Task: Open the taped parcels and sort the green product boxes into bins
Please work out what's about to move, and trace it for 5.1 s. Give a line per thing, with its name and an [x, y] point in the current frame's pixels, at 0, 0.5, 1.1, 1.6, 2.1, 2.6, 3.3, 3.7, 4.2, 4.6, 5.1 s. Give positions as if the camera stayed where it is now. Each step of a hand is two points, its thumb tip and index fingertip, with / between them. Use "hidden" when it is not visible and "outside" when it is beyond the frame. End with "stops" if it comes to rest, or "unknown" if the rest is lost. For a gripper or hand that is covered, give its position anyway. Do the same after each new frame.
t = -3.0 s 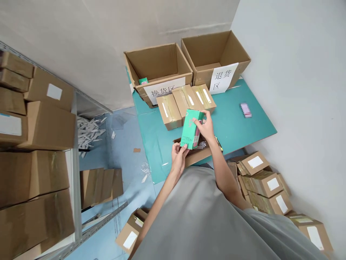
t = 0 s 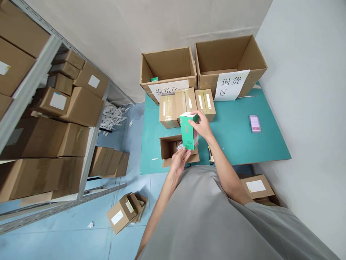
green product box: [189, 131] [188, 130] [173, 151] [188, 130] [194, 124] [207, 122] [194, 115] [179, 90] [157, 53] [182, 44] [203, 57]
left hand: [186, 147]/[185, 147] [188, 149]/[185, 146] [181, 138]/[181, 136] [177, 142]/[179, 141] [183, 132]/[182, 138] [207, 116]/[203, 124] [189, 118]/[190, 121] [176, 98]/[173, 98] [156, 61]/[154, 61] [182, 55]/[179, 54] [204, 66]/[204, 63]
right hand: [188, 120]/[191, 115] [191, 119]/[193, 114] [179, 169]/[171, 169] [193, 127]/[194, 119] [208, 112]/[207, 117] [207, 124]/[204, 125] [203, 112]/[204, 110] [182, 98]/[183, 96] [160, 65]/[162, 60] [185, 58]/[186, 51] [205, 64]/[205, 62]

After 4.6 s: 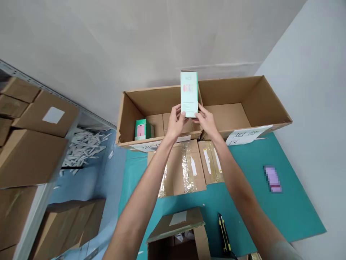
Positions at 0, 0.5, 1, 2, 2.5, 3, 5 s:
green product box: [189, 94] [217, 104] [213, 118] hidden hidden hidden [215, 126]
open cardboard carton with paper filler: [178, 237] [178, 237] [178, 237] [186, 213] outside outside outside
small taped cardboard parcel: [212, 161] [212, 161] [212, 161] [212, 161] [212, 161] [212, 161] [219, 239]
left hand: [188, 110]/[183, 106] [217, 117]/[215, 112] [219, 129]/[218, 132] unknown
right hand: [193, 112]/[193, 100] [217, 115]/[215, 109] [212, 123]/[212, 122] [210, 230]/[203, 223] outside outside outside

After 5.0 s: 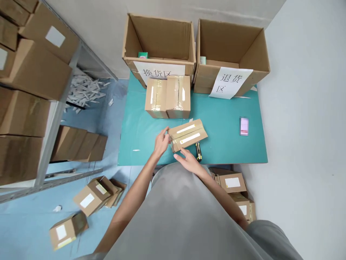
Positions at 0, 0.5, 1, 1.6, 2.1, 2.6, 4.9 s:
small taped cardboard parcel: [188, 135] [180, 137] [168, 146] [167, 144] [170, 147] [168, 146] [157, 144]
right hand: [176, 155]/[177, 147] [195, 143]/[194, 138] [183, 146]/[182, 144] [185, 150]/[186, 149] [188, 143]/[188, 144] [184, 153]/[185, 148] [173, 141]/[174, 144]

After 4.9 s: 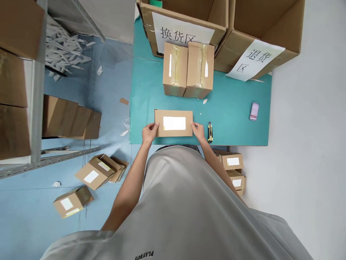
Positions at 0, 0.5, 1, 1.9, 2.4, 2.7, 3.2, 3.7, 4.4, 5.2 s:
small taped cardboard parcel: [174, 123] [196, 124] [183, 122] [148, 120] [172, 123] [176, 119] [174, 116] [175, 117] [175, 117] [184, 122]
taped cardboard parcel: [175, 69] [175, 69] [175, 69] [175, 69] [175, 69] [175, 69] [175, 69] [178, 70] [198, 72] [198, 72]
taped cardboard parcel: [200, 69] [200, 69] [200, 69] [200, 69] [200, 69] [200, 69] [200, 69] [202, 71] [222, 73] [222, 73]
left hand: [158, 123]/[156, 124] [208, 142]/[204, 131] [180, 129]/[174, 127] [138, 124]/[135, 125] [155, 112]/[156, 115] [156, 116]/[156, 117] [158, 109]/[153, 106] [172, 85]/[167, 83] [174, 89]/[168, 86] [175, 121]/[163, 111]

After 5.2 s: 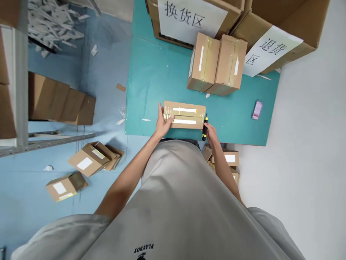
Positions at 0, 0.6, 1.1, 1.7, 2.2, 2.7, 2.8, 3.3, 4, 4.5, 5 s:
small taped cardboard parcel: [184, 116] [188, 121] [188, 121] [188, 122] [174, 120] [190, 119] stops
yellow and black utility knife: [205, 128] [181, 123] [181, 121] [214, 125] [203, 128] [210, 123] [208, 123] [186, 130] [175, 125] [181, 139] [213, 130]
left hand: [175, 114]/[163, 101] [175, 126]/[174, 113] [175, 126]/[174, 113] [173, 124]/[172, 112] [153, 121]/[152, 110] unknown
right hand: [204, 122]/[202, 123] [185, 126]/[181, 117] [183, 122]/[176, 118] [221, 128]/[215, 123] [200, 125]/[197, 125] [206, 122]/[206, 116] [205, 122]/[205, 116] [185, 134]/[186, 120] [175, 131]/[176, 116] [182, 145]/[181, 128] [206, 131]/[210, 122]

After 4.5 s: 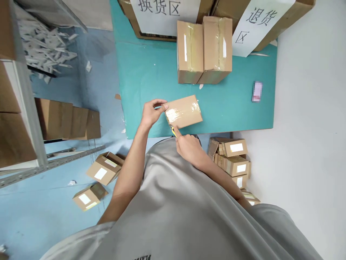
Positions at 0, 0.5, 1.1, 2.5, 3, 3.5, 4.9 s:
small taped cardboard parcel: [183, 112] [180, 111] [178, 112] [178, 113] [165, 114] [183, 115] [190, 117]
yellow and black utility knife: [174, 131] [204, 119] [197, 112] [199, 125] [204, 119] [208, 115] [178, 118]
left hand: [168, 106]/[166, 103] [196, 114]/[198, 110] [193, 114]/[195, 112] [190, 115]/[193, 110] [153, 120]/[158, 111] [165, 120]/[165, 116] [176, 122]/[173, 122]
right hand: [179, 139]/[176, 123] [202, 121]/[205, 111] [198, 124]/[201, 106] [200, 136]/[206, 121] unknown

